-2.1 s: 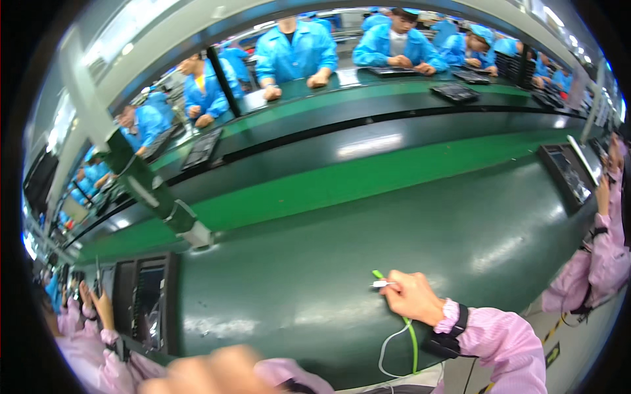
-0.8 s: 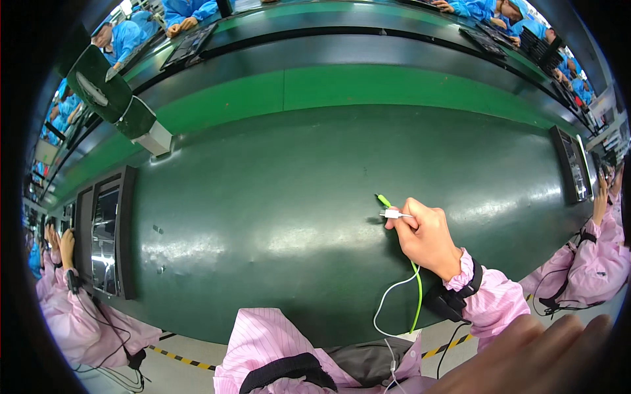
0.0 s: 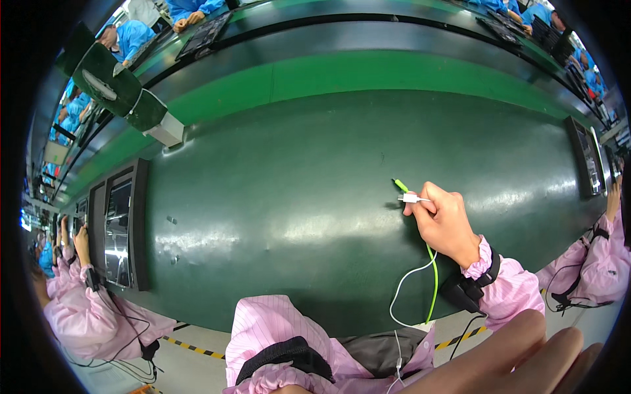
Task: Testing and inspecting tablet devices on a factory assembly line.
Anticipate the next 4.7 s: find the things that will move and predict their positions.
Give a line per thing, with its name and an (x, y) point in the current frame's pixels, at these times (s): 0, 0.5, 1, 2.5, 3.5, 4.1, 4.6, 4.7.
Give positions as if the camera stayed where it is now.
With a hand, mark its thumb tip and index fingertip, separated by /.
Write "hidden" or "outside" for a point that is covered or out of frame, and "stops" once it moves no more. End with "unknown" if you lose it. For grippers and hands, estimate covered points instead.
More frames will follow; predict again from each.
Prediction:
green cable with plug: (400, 185) (400, 185) (402, 188) (374, 205) (377, 202) (377, 206) (374, 204) (372, 204)
white cable with USB plug: (410, 198) (408, 196) (411, 187) (374, 211) (379, 196) (375, 199) (370, 199) (368, 199)
left hand: (438, 385)/(432, 355) (475, 365)/(468, 320) (359, 125)/(353, 131) (376, 185)/(371, 182) (373, 177)/(365, 186) (370, 178)/(363, 184) (361, 177)/(358, 184) (362, 177)/(359, 184)
right hand: (418, 202)/(430, 211) (415, 202)/(424, 212) (413, 198)/(429, 205) (383, 215)/(399, 219) (380, 214)/(396, 210) (377, 214)/(393, 211) (375, 215)/(387, 212) (373, 215)/(385, 212)

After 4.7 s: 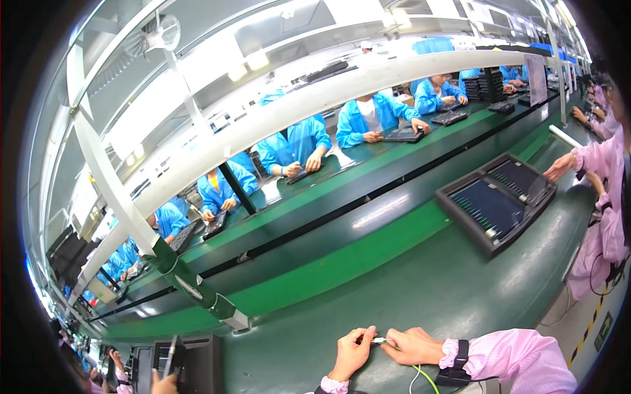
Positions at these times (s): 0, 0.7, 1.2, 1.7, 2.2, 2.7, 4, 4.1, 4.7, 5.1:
black foam tray with two tablets: (497, 202) (497, 202) (497, 207) (461, 258) (392, 342) stops
green cable with plug: (383, 342) (439, 361) (490, 351) (511, 306) (510, 302) (496, 349) outside stops
white cable with USB plug: (379, 340) (415, 320) (493, 311) (512, 311) (514, 309) (509, 352) outside stops
left hand: (372, 328)/(373, 333) (388, 303)/(381, 303) (451, 252)/(429, 244) (397, 319)/(382, 301) outside/(294, 388) outside/(290, 390) (324, 333)/(310, 319) stops
right hand: (385, 347)/(393, 343) (420, 327)/(428, 327) (495, 317)/(501, 324) (508, 315)/(513, 327) (508, 306)/(507, 323) (493, 358)/(499, 365) outside outside outside outside

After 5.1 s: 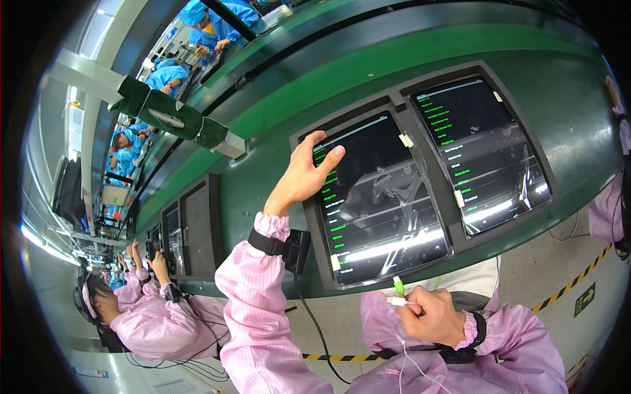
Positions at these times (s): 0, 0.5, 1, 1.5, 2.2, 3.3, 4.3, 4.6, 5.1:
white cable with USB plug: (397, 300) (395, 301) (393, 297) (392, 295) (413, 285) (501, 230) (507, 229) stops
right hand: (403, 304)/(416, 309) (403, 304)/(416, 309) (400, 304)/(412, 306) (398, 300)/(408, 307) (409, 293)/(420, 291) (502, 237)/(494, 248) (509, 231)/(501, 247) (517, 231)/(513, 234) (472, 341)/(456, 334)

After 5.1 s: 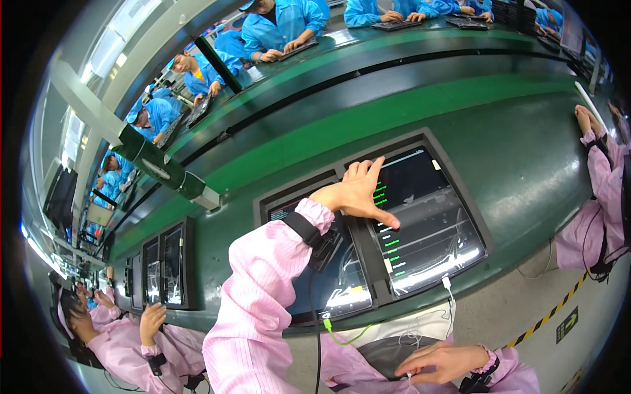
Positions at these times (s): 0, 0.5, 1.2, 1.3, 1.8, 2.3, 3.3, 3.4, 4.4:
left hand: (394, 225)/(376, 157) (380, 268)/(385, 226) (398, 313)/(406, 267) (392, 302)/(399, 252) (390, 268)/(391, 225) (389, 285)/(394, 240) (387, 283)/(382, 236) (388, 283)/(383, 237) (414, 301)/(416, 278)
right hand: (409, 380)/(393, 373) (414, 354)/(404, 346) (444, 329)/(446, 313) (462, 304)/(467, 291) (448, 293)/(449, 289) (445, 295)/(446, 295) stops

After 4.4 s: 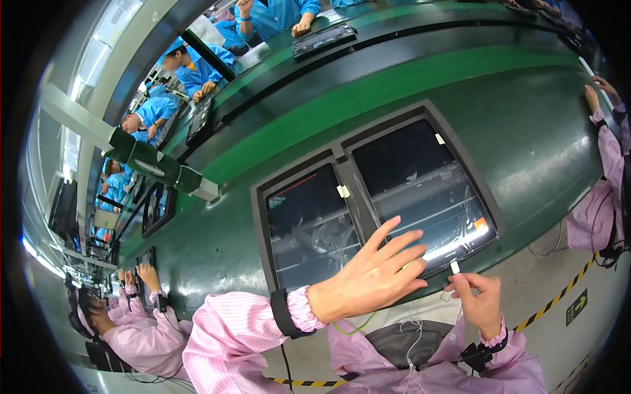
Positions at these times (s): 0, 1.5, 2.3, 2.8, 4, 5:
green cable with plug: (337, 327) (364, 323) (457, 270) stops
white cable with USB plug: (456, 268) (368, 333) (465, 277) (466, 270) (343, 313) (343, 310)
left hand: (419, 287)/(421, 262) (321, 317)/(311, 278) (383, 154)/(366, 132) (397, 171)/(365, 135) (290, 197)/(272, 176) (304, 225)/(280, 183)
right hand: (454, 277)/(451, 279) (377, 342)/(389, 341) (455, 281)/(478, 291) (458, 276)/(474, 286) (346, 325)/(349, 328) (339, 321)/(342, 325)

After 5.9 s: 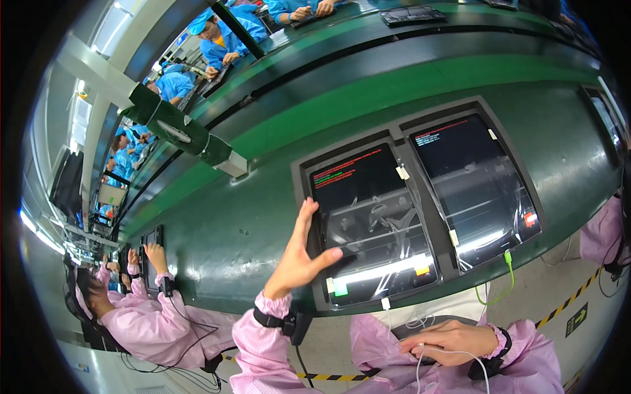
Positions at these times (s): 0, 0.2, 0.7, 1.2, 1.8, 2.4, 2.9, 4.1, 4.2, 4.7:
white cable with USB plug: (385, 303) (385, 304) (386, 304) (386, 303) (386, 303) (385, 302) (385, 302) (458, 305) (519, 280) (506, 265)
left hand: (339, 256)/(312, 203) (343, 283)/(314, 225) unknown
right hand: (419, 352)/(402, 343) (423, 342)/(406, 334) (420, 344)/(404, 335) (418, 325)/(411, 318) (384, 322)/(387, 317) (384, 318)/(388, 315) (383, 318)/(386, 316) (448, 315)/(445, 316) (507, 285)/(504, 286) (499, 273)/(508, 283)

